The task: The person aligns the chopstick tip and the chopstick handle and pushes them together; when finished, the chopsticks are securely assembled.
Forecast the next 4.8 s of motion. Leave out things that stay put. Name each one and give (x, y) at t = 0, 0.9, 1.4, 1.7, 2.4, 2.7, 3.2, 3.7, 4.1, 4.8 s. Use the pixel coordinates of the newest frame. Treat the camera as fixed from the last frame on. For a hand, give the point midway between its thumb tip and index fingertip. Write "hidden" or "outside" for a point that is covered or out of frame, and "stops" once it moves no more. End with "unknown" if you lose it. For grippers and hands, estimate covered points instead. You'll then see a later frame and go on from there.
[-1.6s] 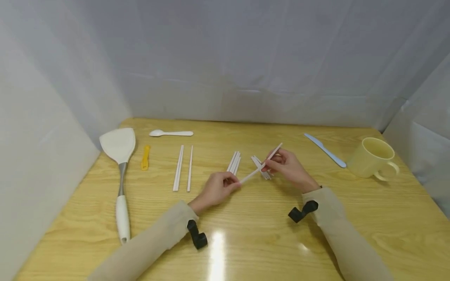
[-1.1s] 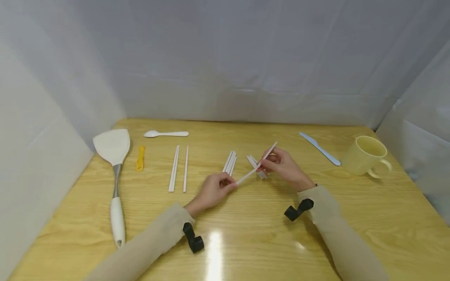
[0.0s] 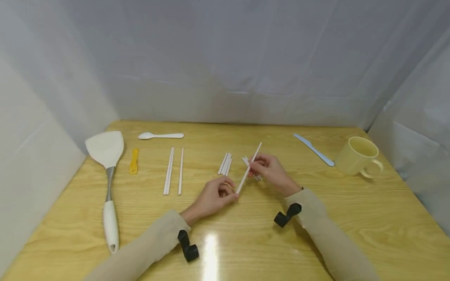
white chopstick handle: (243, 181) (242, 196) (219, 194) (206, 188) (193, 185) (187, 183) (184, 181) stops
white chopstick tip: (255, 155) (246, 160) (221, 161) (206, 157) (193, 162) (187, 161) (184, 158) stops
left hand: (231, 191) (240, 188) (218, 186) (205, 181) (192, 182) (187, 179) (182, 176) (180, 175) (194, 171) (219, 173)
right hand: (242, 163) (237, 168) (244, 163) (245, 164) (251, 170) (251, 170) (252, 169) (252, 169) (252, 169) (257, 168)

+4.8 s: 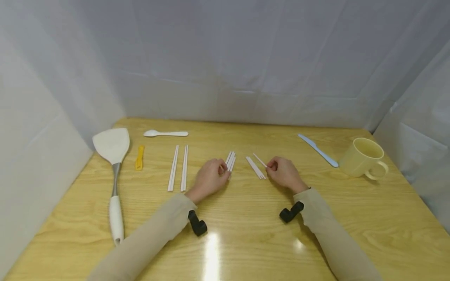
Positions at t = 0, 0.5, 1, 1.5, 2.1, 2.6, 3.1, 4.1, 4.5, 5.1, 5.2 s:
white chopstick handle: (228, 158) (227, 161) (228, 161) (227, 157) (235, 167) (249, 175) (249, 175) (249, 190) (240, 189) (213, 180) (207, 177)
white chopstick tip: (260, 160) (261, 160) (260, 158) (259, 153) (269, 150) (265, 150) (262, 151) (252, 157) (242, 156) (214, 150) (218, 157)
left hand: (223, 171) (221, 168) (220, 167) (219, 164) (231, 174) (240, 186) (240, 186) (245, 187) (236, 184) (211, 178) (207, 180)
right hand: (260, 167) (261, 167) (263, 164) (260, 159) (256, 158) (254, 155) (251, 158) (244, 165) (250, 161) (253, 167) (253, 167)

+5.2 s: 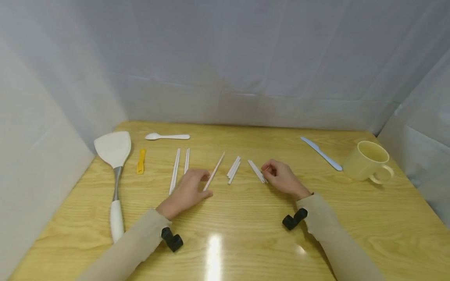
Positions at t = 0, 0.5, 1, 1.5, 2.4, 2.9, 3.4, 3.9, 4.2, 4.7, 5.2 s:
white chopstick handle: (209, 181) (212, 181) (213, 191) (205, 186) (200, 183) stops
white chopstick tip: (219, 161) (224, 167) (218, 166) (208, 162) (199, 158) stops
white chopstick handle: (233, 165) (233, 165) (233, 165) (233, 165) (233, 165) (234, 165) (235, 168) (237, 168) (239, 162) (245, 167) (250, 173)
white chopstick tip: (259, 171) (259, 171) (259, 171) (259, 171) (257, 169) (256, 168) (257, 167) (258, 162) (262, 157) (271, 155) (275, 148)
left hand: (208, 183) (205, 177) (213, 181) (205, 179) (207, 169) (226, 173) (225, 175) (225, 175) (225, 169) (233, 174) (241, 181)
right hand: (256, 170) (255, 170) (256, 170) (255, 173) (253, 173) (252, 173) (254, 171) (255, 169) (258, 166) (258, 161) (261, 153)

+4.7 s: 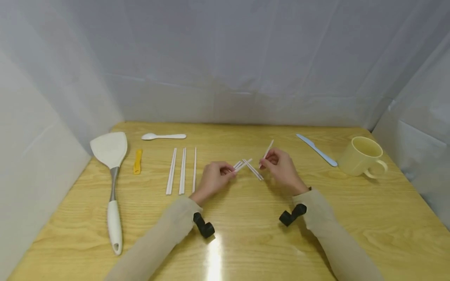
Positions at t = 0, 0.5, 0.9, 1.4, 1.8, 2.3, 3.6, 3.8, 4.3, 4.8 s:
white chopstick handle: (242, 165) (246, 170) (252, 172) (251, 172) (250, 174) (253, 175) (214, 180) (210, 178) (210, 181) (202, 181)
white chopstick tip: (267, 152) (270, 146) (266, 146) (265, 148) (265, 149) (264, 148) (211, 150) (206, 149) (208, 158) (201, 158)
left hand: (230, 172) (238, 179) (242, 182) (242, 182) (240, 182) (243, 180) (212, 176) (209, 175) (208, 182) (200, 181)
right hand: (255, 159) (257, 151) (253, 154) (252, 157) (251, 158) (251, 157) (252, 162) (253, 163) (253, 163) (248, 170)

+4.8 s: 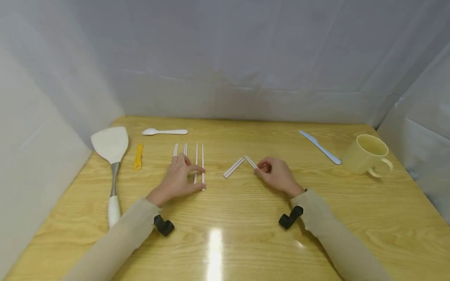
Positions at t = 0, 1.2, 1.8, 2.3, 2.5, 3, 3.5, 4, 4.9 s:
white chopstick handle: (233, 166) (233, 166) (235, 165) (233, 167) (235, 170) (234, 167) (244, 169) (249, 177) (252, 177)
white chopstick tip: (252, 162) (251, 164) (252, 163) (254, 161) (255, 159) (257, 155) (268, 148) (268, 149) (264, 153)
left hand: (201, 177) (205, 167) (222, 170) (222, 174) (222, 176) (226, 171) (238, 179) (242, 184) (244, 187)
right hand: (250, 168) (250, 169) (251, 167) (253, 165) (254, 165) (255, 162) (255, 156) (256, 154) (253, 161)

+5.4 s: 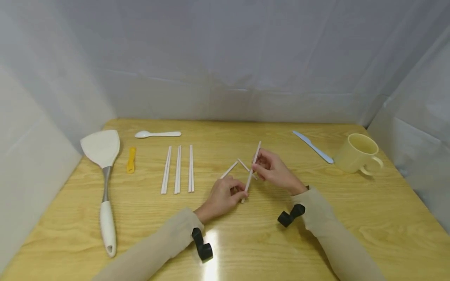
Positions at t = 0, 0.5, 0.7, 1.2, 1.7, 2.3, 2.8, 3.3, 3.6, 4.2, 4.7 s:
white chopstick handle: (247, 185) (251, 191) (250, 194) (229, 191) (213, 177) (208, 178) stops
white chopstick tip: (257, 155) (255, 154) (250, 157) (231, 157) (212, 147) (206, 156) stops
white chopstick handle: (229, 170) (229, 170) (229, 170) (229, 170) (229, 170) (229, 170) (229, 170) (233, 169) (235, 169) (240, 170) (242, 173)
white chopstick tip: (245, 168) (245, 168) (245, 168) (245, 168) (245, 168) (245, 168) (245, 164) (246, 164) (248, 163) (253, 151) (258, 143)
left hand: (241, 191) (245, 185) (245, 188) (226, 181) (209, 171) (206, 176) (215, 172) (222, 176) (223, 175) (230, 176) (237, 181)
right hand: (246, 164) (247, 163) (242, 167) (242, 162) (244, 163) (243, 166) (241, 168) (242, 169) (244, 168) (245, 157) (247, 148)

